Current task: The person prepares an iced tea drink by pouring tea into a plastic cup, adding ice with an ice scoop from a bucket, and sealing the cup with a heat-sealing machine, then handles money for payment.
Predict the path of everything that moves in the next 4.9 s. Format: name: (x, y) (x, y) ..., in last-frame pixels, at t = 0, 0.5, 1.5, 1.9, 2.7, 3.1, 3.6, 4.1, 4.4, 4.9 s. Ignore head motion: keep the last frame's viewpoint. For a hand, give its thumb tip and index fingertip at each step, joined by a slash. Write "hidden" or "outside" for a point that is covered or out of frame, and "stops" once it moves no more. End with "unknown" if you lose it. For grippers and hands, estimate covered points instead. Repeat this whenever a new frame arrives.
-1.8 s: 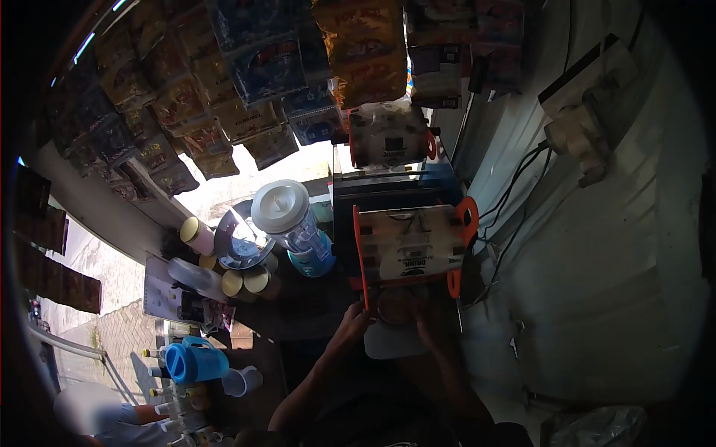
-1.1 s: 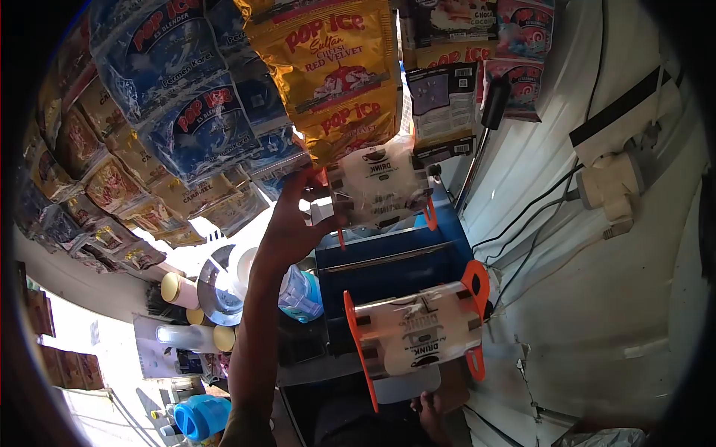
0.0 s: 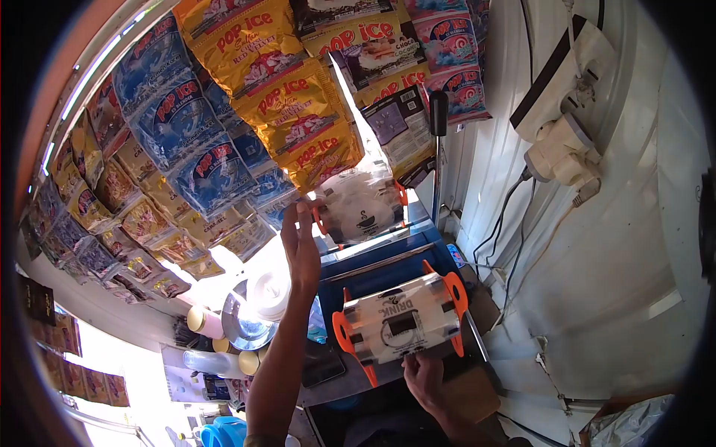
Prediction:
sealer lever with black grip: (439, 114) (439, 114) (432, 107) (524, 292) (518, 299) (440, 116) stops
left hand: (304, 205)/(314, 202) (322, 222)/(316, 209) (323, 264)/(318, 253) (310, 254)/(327, 283) (329, 263)/(318, 256) (327, 285)/(319, 265) (401, 348)/(340, 299) (413, 364)/(340, 326) (422, 381)/(377, 370) (430, 365)/(389, 354)
right hand: (408, 358)/(407, 360) (377, 366)/(385, 327) (427, 72)/(430, 71) (544, 291)/(519, 286) (562, 345)/(530, 310) (501, 228)/(491, 174) (415, 342)/(413, 340) (435, 391)/(431, 391) (433, 401)/(431, 398) (424, 414)/(426, 400)

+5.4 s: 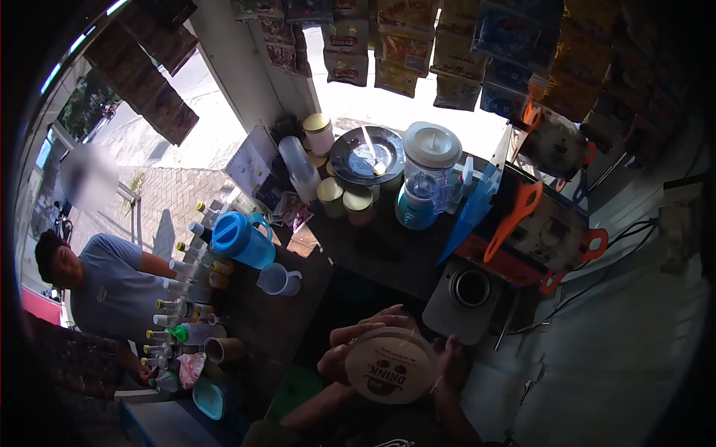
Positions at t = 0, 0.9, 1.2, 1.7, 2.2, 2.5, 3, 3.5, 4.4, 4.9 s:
plastic cup of iced tea: (390, 363) (239, 327) (243, 324) (245, 322) stops
clear plastic carrier bag: hidden hidden hidden hidden hidden hidden outside outside (253, 377) (250, 372)
left hand: (374, 354)/(368, 304) (259, 321)/(227, 317) (258, 321)/(223, 317) outside outside outside outside outside (241, 389)/(255, 380) (256, 372)/(253, 370)
right hand: (452, 335)/(447, 333) (347, 328)/(349, 317) (257, 343)/(253, 336) outside outside outside outside outside/(157, 444) (252, 352)/(252, 351) (253, 368)/(234, 355)

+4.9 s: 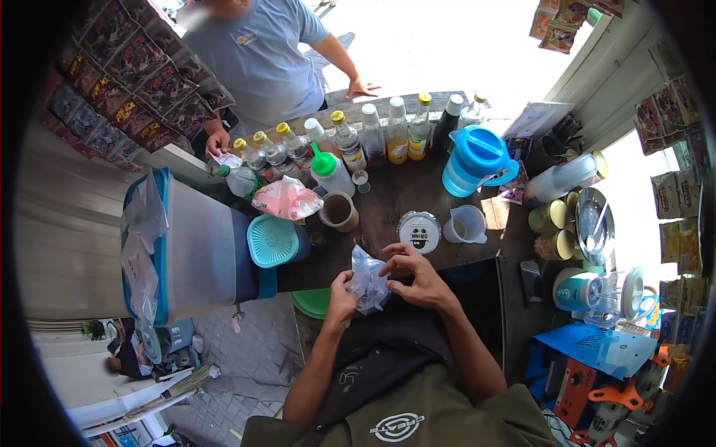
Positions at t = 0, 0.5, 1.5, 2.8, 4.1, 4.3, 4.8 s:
plastic cup of iced tea: (420, 232) (423, 228) (392, 238) (401, 240) (381, 243) (350, 150) (298, 76)
clear plastic carrier bag: (368, 279) (387, 268) (374, 240) (395, 245) (397, 229) (378, 130) (309, 63)
black drinking straw: hidden hidden hidden (458, 213) (389, 184) (369, 176) (301, 76)
brownish banknote: (228, 160) (228, 160) (228, 160) (228, 160) (228, 160) (318, 120) (312, 261)
left hand: (367, 279)/(360, 270) (378, 262)/(388, 258) (401, 242)/(376, 234) (358, 225)/(369, 219) (318, 202)/(286, 194) (295, 128)/(273, 134) (248, 242)/(260, 242)
right hand: (389, 289)/(383, 260) (427, 246)/(437, 207) (408, 252)/(415, 214) (515, 190)/(507, 193) (390, 208)/(383, 183) (330, 60)/(319, 15) (272, 11)/(275, 1)

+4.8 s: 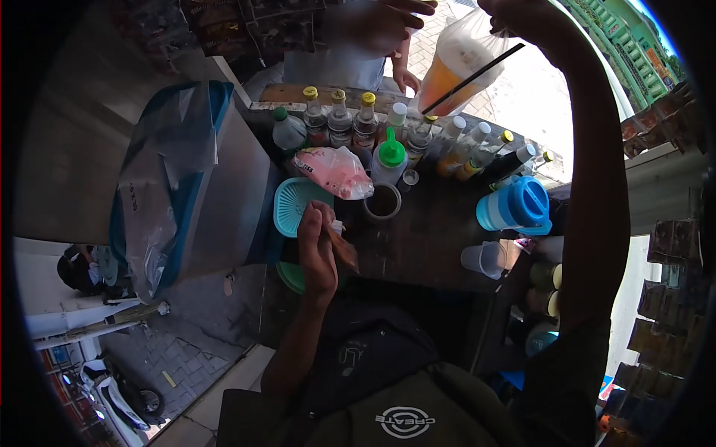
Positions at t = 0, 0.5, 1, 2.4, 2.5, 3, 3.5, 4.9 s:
plastic cup of iced tea: (458, 72) (420, 73) hidden hidden hidden (392, 45) (392, 45) hidden
clear plastic carrier bag: (462, 61) (421, 75) hidden hidden (398, 38) (398, 38) (398, 38) hidden
black drinking straw: (472, 78) (439, 71) hidden hidden hidden (460, 28) hidden hidden
brownish banknote: (341, 246) hidden hidden (438, 360) (455, 357) (457, 331) (427, 254) (403, 318)
left hand: (312, 216)/(327, 220) (345, 336)/(340, 319) (368, 314)/(374, 301) (409, 325)/(425, 303) (407, 341)/(427, 317) (445, 304)/(443, 292) (410, 243)/(403, 247) (383, 333)/(368, 268)
right hand: (488, 2)/outside outside (371, 359)/(369, 341) (431, 374)/(431, 367) (439, 363)/(449, 355) (448, 311)/(450, 310) (447, 207)/(442, 205) (388, 328)/(383, 313)

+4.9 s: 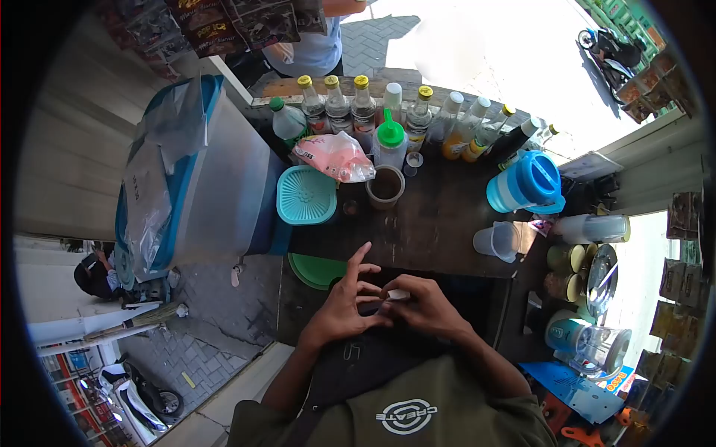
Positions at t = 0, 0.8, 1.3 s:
left hand: (385, 317)/(366, 247) (396, 326)/(400, 318) (399, 332)/(407, 318)
right hand: (390, 311)/(384, 295) (416, 330)/(424, 314) (415, 334)/(421, 316)

